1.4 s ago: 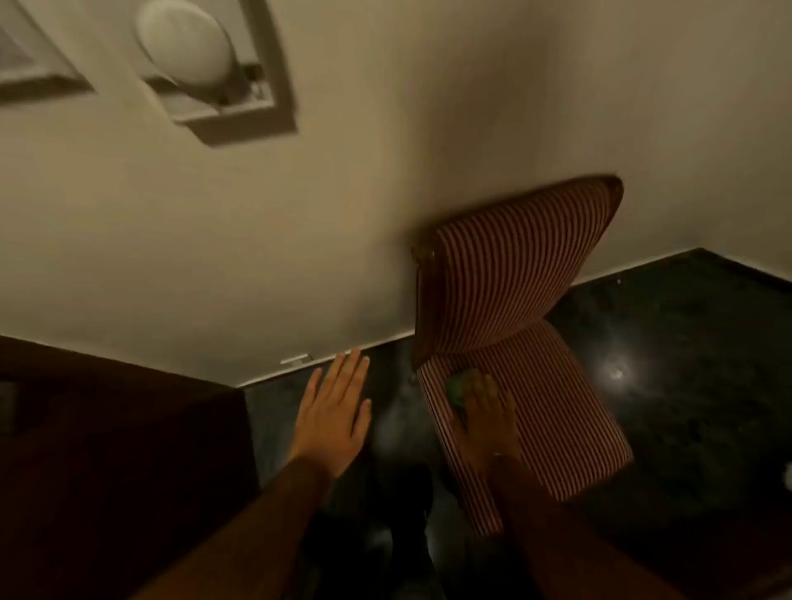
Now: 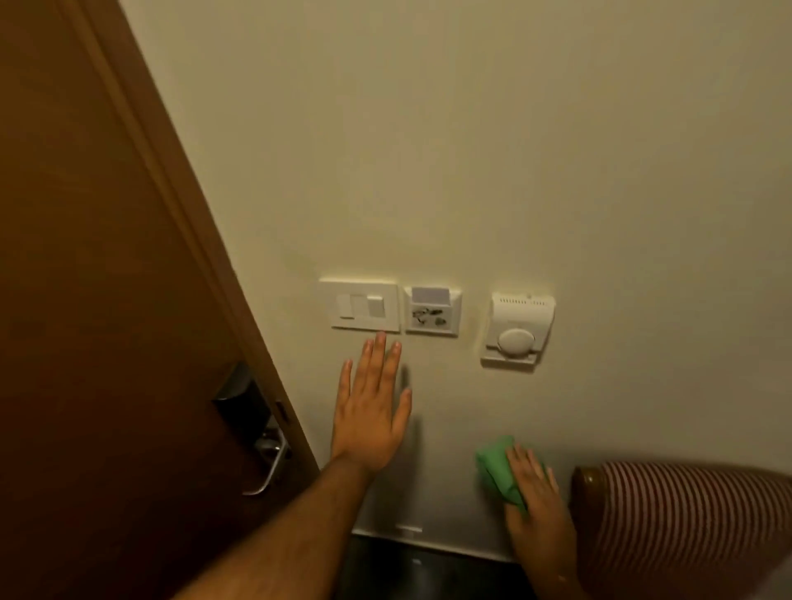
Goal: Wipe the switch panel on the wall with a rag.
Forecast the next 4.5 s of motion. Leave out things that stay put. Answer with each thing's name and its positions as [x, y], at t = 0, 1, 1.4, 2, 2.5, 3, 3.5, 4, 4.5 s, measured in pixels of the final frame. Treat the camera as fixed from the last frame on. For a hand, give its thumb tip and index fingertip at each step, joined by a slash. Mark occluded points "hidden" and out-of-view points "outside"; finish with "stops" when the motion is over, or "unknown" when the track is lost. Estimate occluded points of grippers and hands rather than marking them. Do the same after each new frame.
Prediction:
green cleaning rag: [502, 470] [440, 346] [409, 342] [408, 337] [412, 336] [402, 325] [405, 334] [415, 318] [439, 336]
left hand: [404, 390]/[389, 339] [373, 206]/[353, 150] stops
right hand: [521, 499]/[515, 461] [445, 367]/[443, 331] [415, 366]/[404, 325] [414, 363]/[404, 321] [415, 363]/[406, 322] [413, 353]/[397, 310] [417, 361]/[398, 320] [422, 347]/[407, 302] [449, 365]/[437, 321]

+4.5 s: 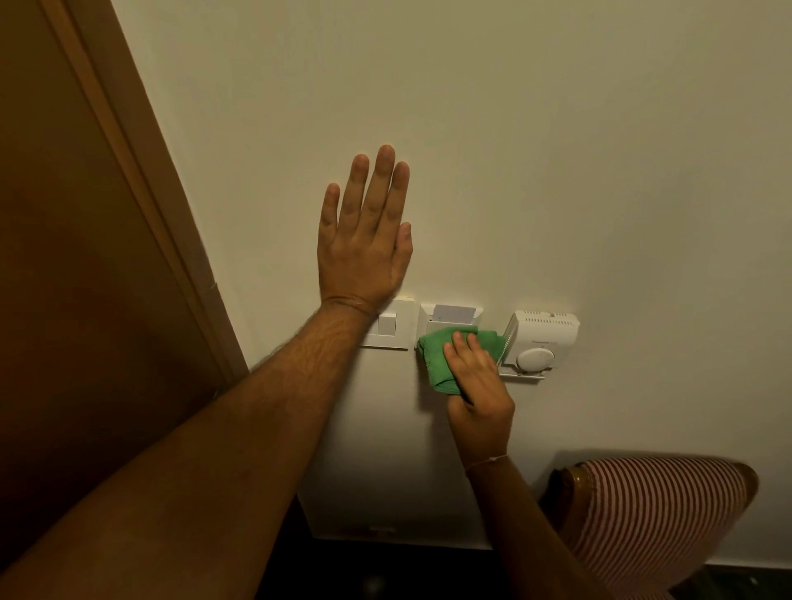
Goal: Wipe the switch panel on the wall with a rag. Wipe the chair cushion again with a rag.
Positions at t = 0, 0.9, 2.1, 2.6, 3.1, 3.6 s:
green cleaning rag: [457, 356] [456, 355] [696, 341] [645, 578] outside outside
left hand: [397, 219]/[383, 159] [397, 220]/[385, 160] [580, 370]/[582, 305] [602, 596]/[604, 541] outside/[543, 595] outside
right hand: [467, 386]/[457, 341] [465, 382]/[457, 339] [697, 368]/[690, 316] outside/[643, 569] outside outside

